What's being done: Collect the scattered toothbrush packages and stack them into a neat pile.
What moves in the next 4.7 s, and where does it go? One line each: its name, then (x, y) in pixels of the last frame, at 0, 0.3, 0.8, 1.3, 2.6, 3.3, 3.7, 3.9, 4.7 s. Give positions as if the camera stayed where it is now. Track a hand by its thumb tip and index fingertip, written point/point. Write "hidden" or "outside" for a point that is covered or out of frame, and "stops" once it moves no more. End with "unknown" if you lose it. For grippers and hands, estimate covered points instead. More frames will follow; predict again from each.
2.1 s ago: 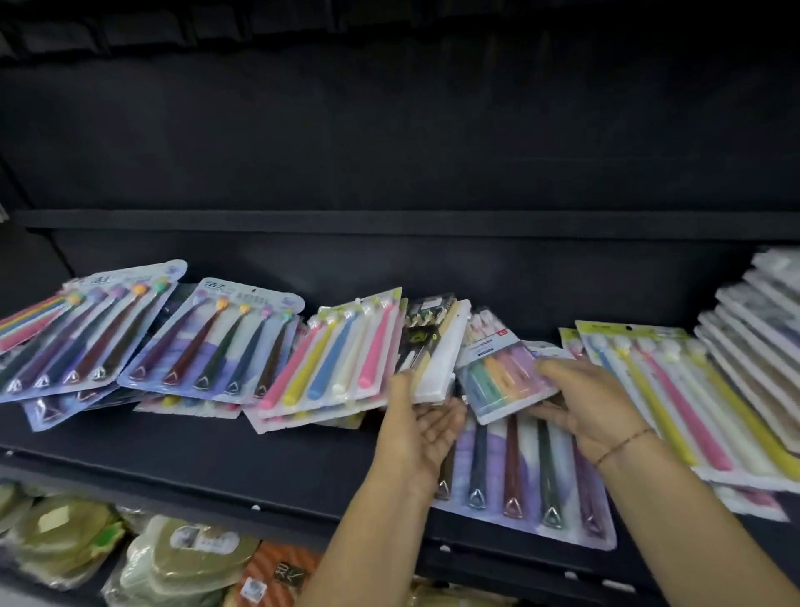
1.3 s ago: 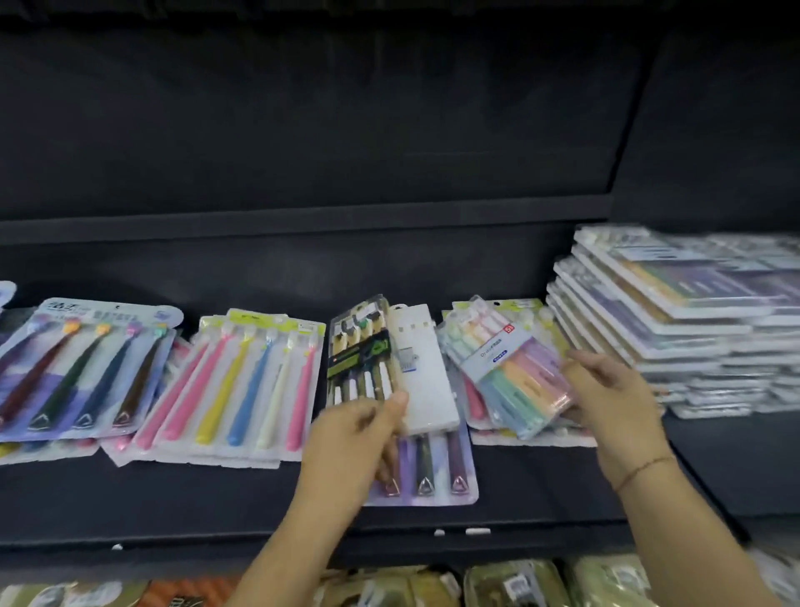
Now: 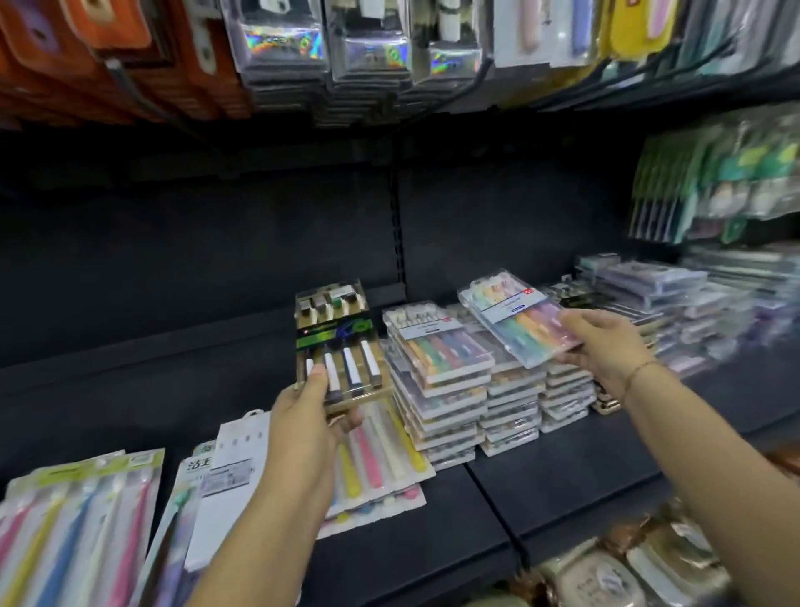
clear box of pastel toothbrushes: (519, 319) (500, 322) stops
black and gold toothbrush box: (338, 344) (418, 315) (567, 294) (593, 299) (574, 291) (574, 291) (574, 291) (574, 291) hidden
white-backed box of pastel toothbrushes: (231, 482) (231, 482) (231, 482) (231, 482) (244, 467) (396, 337) (572, 291) (547, 309) hidden
left hand: (321, 365)/(335, 375) (394, 332)/(402, 341) (529, 322)/(497, 296) (504, 349)/(485, 318) (272, 504)/(219, 505) (325, 379)/(338, 369) (438, 328)/(397, 319) (436, 334)/(395, 321) (81, 551)/outside
right hand: (558, 317)/(549, 319) (528, 319)/(539, 314) (633, 291)/(641, 301) (623, 301)/(670, 294) (258, 484)/(263, 470) (406, 362)/(412, 324) (597, 277)/(600, 280) (575, 295)/(573, 299) outside/(211, 542)

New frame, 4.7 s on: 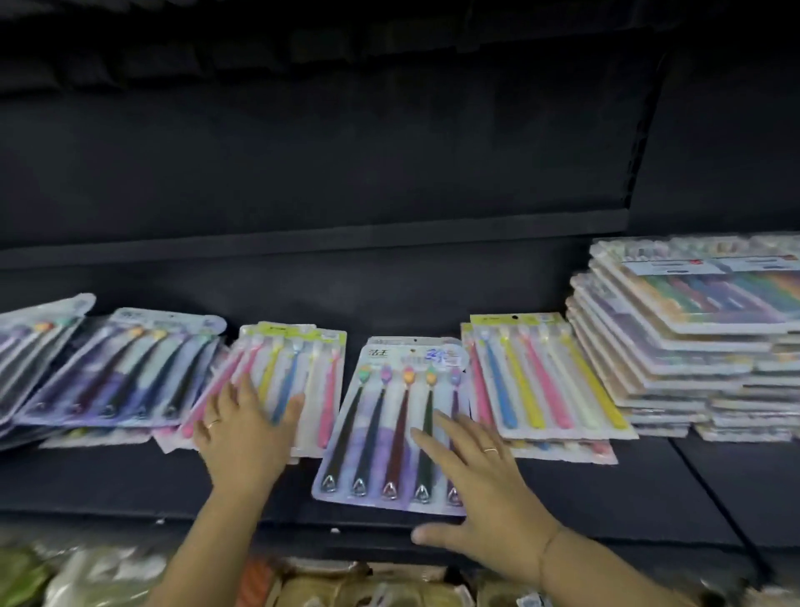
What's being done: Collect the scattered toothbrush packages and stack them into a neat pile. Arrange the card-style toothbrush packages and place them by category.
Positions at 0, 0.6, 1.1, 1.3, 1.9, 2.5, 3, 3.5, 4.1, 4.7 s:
yellow-topped cards of bright toothbrushes: (285, 379) (287, 394) (340, 324) (438, 341) (541, 352) (541, 352) (541, 352) (541, 352) hidden hidden
yellow-topped cards of bright toothbrushes: hidden (217, 388) (217, 388) (217, 388) (217, 388) (217, 388) (239, 359) (249, 375) (473, 335) (500, 339)
purple card of dark toothbrushes: (125, 369) (125, 369) (125, 369) (125, 369) (125, 369) (130, 367) (156, 369) (151, 377) (191, 353) (362, 348)
left hand: (299, 393)/(242, 374) (264, 413)/(238, 421) (317, 358)/(301, 349) (416, 375)/(405, 364) (455, 434)/(434, 399) (134, 388)/(126, 420) (213, 393)/(223, 392) (204, 391)/(206, 395) (238, 380)/(240, 382) (405, 397)/(413, 396)
right hand: (410, 526)/(405, 423) (358, 431)/(373, 380) (362, 374)/(382, 354) (464, 374)/(477, 381) (581, 415)/(638, 406) (255, 374)/(250, 375) (256, 333)/(250, 352) (253, 369)/(263, 379) (500, 331)/(512, 311) (578, 343)/(571, 309)

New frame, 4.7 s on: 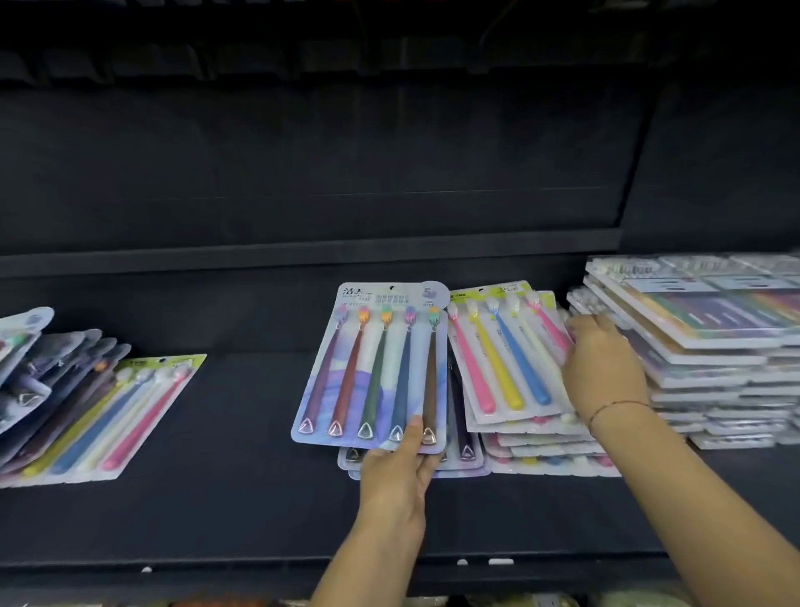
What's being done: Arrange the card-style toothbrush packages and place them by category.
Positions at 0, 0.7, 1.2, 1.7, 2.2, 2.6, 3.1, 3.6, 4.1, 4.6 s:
yellow-topped cards of bright toothbrushes: (506, 354) (552, 341) stops
purple card of dark toothbrushes: (372, 365) (408, 389) (372, 387) (416, 387) (398, 401) (398, 401) (398, 401) hidden hidden hidden
purple cards of dark toothbrushes: (18, 350) (18, 350) (18, 350) (18, 350) (18, 350) outside (77, 416) (368, 393) (407, 389) (437, 373)
left hand: (419, 416)/(426, 415) (457, 432)/(474, 464) (381, 427)/(380, 488) (386, 395)/(388, 395) outside outside (63, 461)/(15, 433) (316, 402)/(313, 363) (365, 387)/(371, 379) (191, 379)/(179, 369)
right hand: (587, 357)/(577, 324) (473, 429)/(495, 396) (385, 472)/(384, 420) (407, 478)/(408, 437) (132, 445)/(171, 401) outside/(12, 393) (125, 429)/(129, 407) (399, 396)/(394, 386) (397, 517)/(409, 438) (250, 492)/(274, 403)

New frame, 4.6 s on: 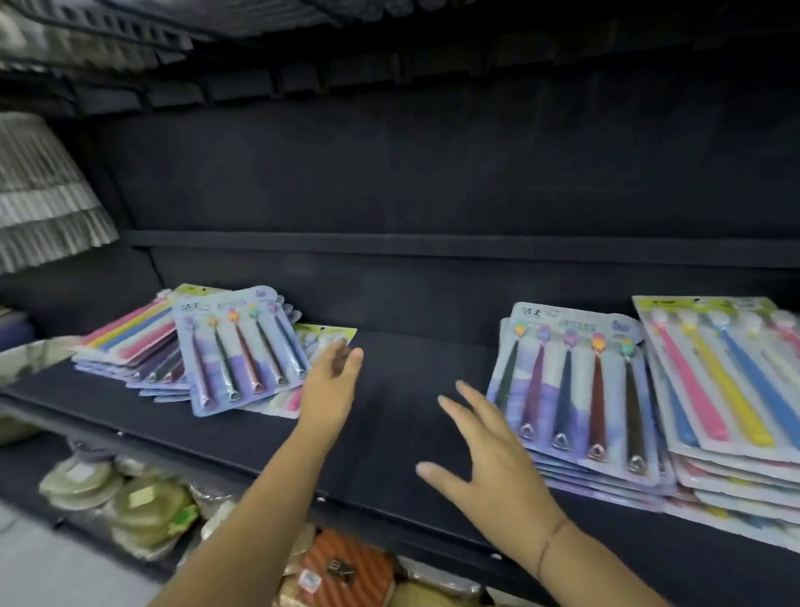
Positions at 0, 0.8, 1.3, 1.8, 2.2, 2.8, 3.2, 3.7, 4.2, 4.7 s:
purple card of dark toothbrushes: (240, 348) (275, 362) (404, 393) (549, 377) (540, 376) hidden hidden hidden hidden hidden
purple cards of dark toothbrushes: hidden (184, 362) (307, 370) (339, 367) (359, 317) (565, 368) (580, 349) (594, 353) stops
purple card of dark toothbrushes: hidden hidden hidden (329, 430) (341, 428) (341, 389) (341, 389) (345, 381) (375, 398) (517, 318)
yellow-topped card of bright toothbrushes: (310, 363) (310, 363) (310, 363) (310, 363) (310, 363) (310, 363) (310, 363) (421, 383) (441, 357) hidden
left hand: (358, 348)/(345, 338) (231, 363)/(219, 365) (291, 380)/(251, 393) (312, 401)/(304, 411) (321, 365)/(319, 362) (491, 374)/(487, 364) (454, 349)/(448, 344) (334, 400)/(290, 393) (355, 421)/(313, 391) (470, 332)/(463, 293)
right hand: (412, 459)/(433, 383) (302, 384)/(322, 382) (446, 407)/(447, 403) (570, 434)/(621, 393) (566, 435)/(594, 398) (547, 453)/(602, 374) (615, 423)/(636, 366) (402, 422)/(447, 397) (369, 414)/(395, 411) (570, 339)/(577, 308)

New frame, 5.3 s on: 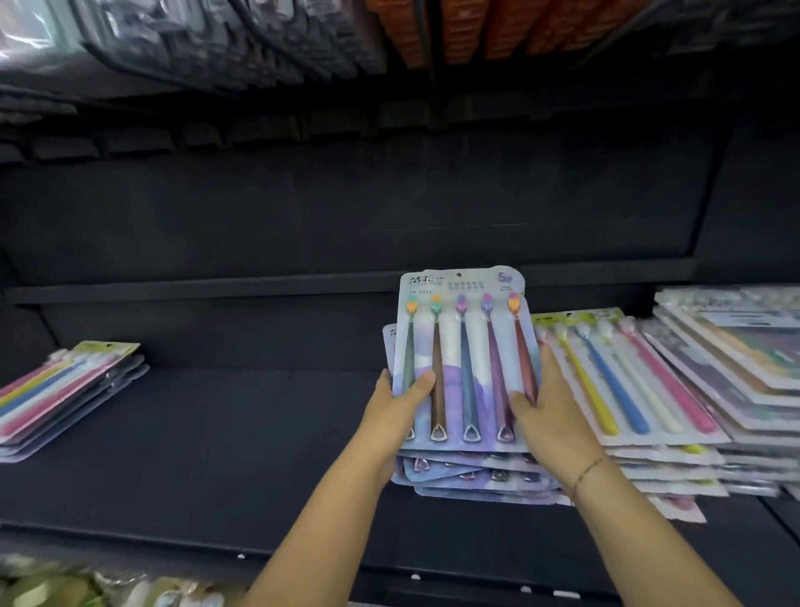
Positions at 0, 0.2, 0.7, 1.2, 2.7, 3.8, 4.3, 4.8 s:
purple card of dark toothbrushes: (465, 360) (463, 387) (467, 375) hidden hidden (495, 349) stops
yellow-topped card of bright toothbrushes: (56, 384) (56, 384) (56, 384) (56, 384) (161, 397) (267, 364) (580, 344) (618, 362)
yellow-topped card of bright toothbrushes: hidden hidden hidden hidden (94, 435) (198, 400) (431, 361) (434, 355)
purple cards of dark toothbrushes: (69, 419) (69, 419) (69, 419) (69, 419) (132, 468) (119, 435) (353, 377) (362, 369)
left hand: (437, 370)/(425, 364) (432, 398)/(430, 386) (389, 352)/(374, 360) (59, 417)/outside (95, 440)/(90, 449) (178, 425)/(220, 422) (398, 367)/(403, 384) (390, 358)/(398, 376)
right hand: (517, 387)/(541, 334) (521, 403)/(531, 352) (457, 379)/(478, 330) (160, 475)/(200, 422) (168, 402)/(189, 403) (320, 375)/(316, 351) (621, 346)/(612, 346) (670, 368)/(664, 338)

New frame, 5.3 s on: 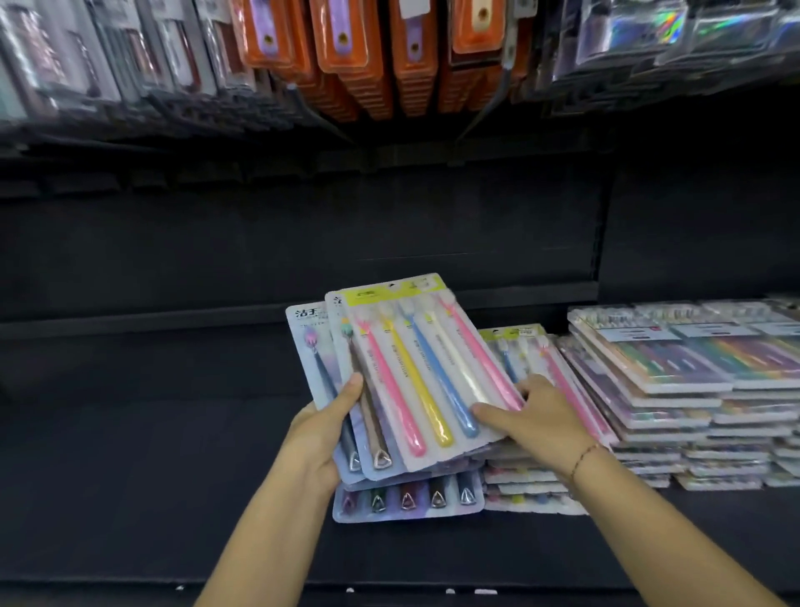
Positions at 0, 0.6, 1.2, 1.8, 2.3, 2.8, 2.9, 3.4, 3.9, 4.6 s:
yellow-topped card of bright toothbrushes: (428, 369) (536, 372) (546, 378) stops
purple cards of dark toothbrushes: (340, 388) (364, 378) (414, 380) (400, 385) (386, 395) (388, 394) (390, 394) (382, 390) (321, 411) (211, 417)
left hand: (366, 378)/(372, 387) (316, 377)/(322, 387) (365, 367)/(357, 366) (357, 379)/(360, 367) (347, 361)/(361, 362) (345, 376)/(373, 398) (347, 379)/(375, 400) (345, 371)/(367, 387) (295, 401)/(314, 409) (150, 452)/(193, 425)
right hand: (463, 406)/(501, 388) (593, 423)/(621, 398) (467, 481)/(485, 438) (436, 393)/(460, 348) (409, 401)/(439, 345) (403, 381)/(460, 334) (404, 379)/(460, 334) (400, 380)/(454, 341) (328, 395)/(389, 360) (220, 430)/(306, 373)

